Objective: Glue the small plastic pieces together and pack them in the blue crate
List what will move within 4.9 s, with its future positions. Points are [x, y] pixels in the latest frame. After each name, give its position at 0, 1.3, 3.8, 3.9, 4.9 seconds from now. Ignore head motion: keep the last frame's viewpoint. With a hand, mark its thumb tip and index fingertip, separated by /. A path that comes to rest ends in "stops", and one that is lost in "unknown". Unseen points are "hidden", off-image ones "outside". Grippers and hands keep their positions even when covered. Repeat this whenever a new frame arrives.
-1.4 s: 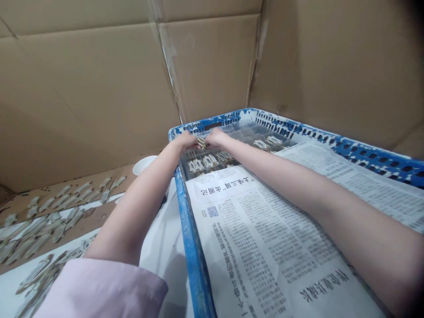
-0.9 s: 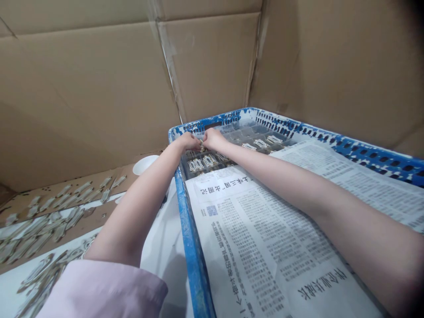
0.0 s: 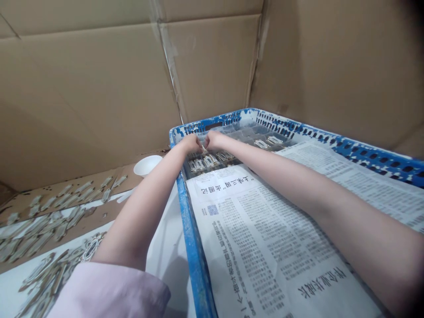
left hand: [201, 152]/[201, 148] [195, 148]/[201, 148] [195, 148]/[202, 147] [195, 148]/[201, 148] outside/[15, 35]

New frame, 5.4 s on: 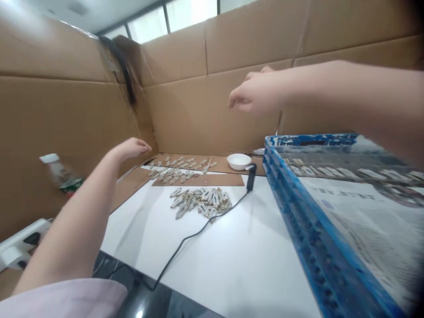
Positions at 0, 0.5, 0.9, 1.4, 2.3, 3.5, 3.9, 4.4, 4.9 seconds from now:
stack of small gold-edged plastic pieces: hidden hidden [155, 175] [155, 175] [156, 174] [164, 175] stops
stack of small gold-edged plastic pieces: hidden hidden hidden [173, 180] [169, 185] [183, 182] [183, 179] [183, 181] [178, 176]
left hand: [149, 151]/[151, 151] [147, 173]/[151, 173] [154, 172]/[155, 174] [154, 174]/[156, 174] [157, 177]/[157, 176] [165, 178]/[164, 177] [165, 174]/[165, 174] [163, 174]/[166, 174] [160, 179]/[162, 176]

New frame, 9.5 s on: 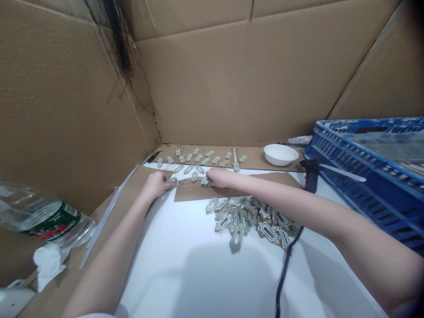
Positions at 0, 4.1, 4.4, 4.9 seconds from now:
stack of small gold-edged plastic pieces: [172, 181] [420, 139] [413, 145] [411, 140]
stack of small gold-edged plastic pieces: [205, 181] outside outside outside
left hand: [175, 184]/[168, 185] outside outside [418, 134]/outside
right hand: [208, 186]/[210, 182] outside outside [415, 144]/[412, 146]

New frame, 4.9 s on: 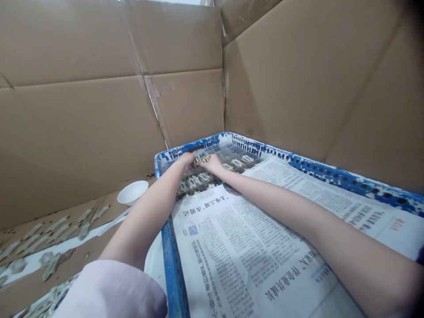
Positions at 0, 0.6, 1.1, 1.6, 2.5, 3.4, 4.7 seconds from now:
left hand: [199, 156]/[200, 156] [200, 150]/[201, 150] [203, 154]/[205, 153] [203, 155]/[201, 148] [202, 164]/[201, 165] [197, 169]/[201, 170] [195, 168]/[199, 167]
right hand: [199, 163]/[202, 163] [199, 163]/[201, 159] [202, 156]/[204, 160] [206, 156]/[206, 158] [207, 157]/[207, 157] [206, 157]/[207, 159] [203, 163]/[206, 166]

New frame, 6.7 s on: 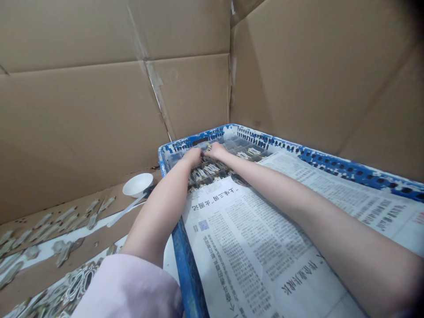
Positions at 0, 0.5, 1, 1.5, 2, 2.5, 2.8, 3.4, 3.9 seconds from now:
left hand: [199, 160]/[203, 159] [201, 162]/[203, 160] [199, 162]/[203, 162] [198, 159]/[203, 158] [198, 159]/[204, 160] [195, 158]/[201, 157] [197, 161]/[202, 160] [206, 151]/[210, 151] [206, 148]/[206, 142]
right hand: [202, 156]/[209, 154] [204, 158]/[206, 155] [205, 157]/[208, 154] [207, 153]/[209, 151] [204, 154]/[206, 155] [204, 155]/[207, 156] [204, 159]/[206, 158] [212, 146]/[211, 149] [209, 140]/[209, 145]

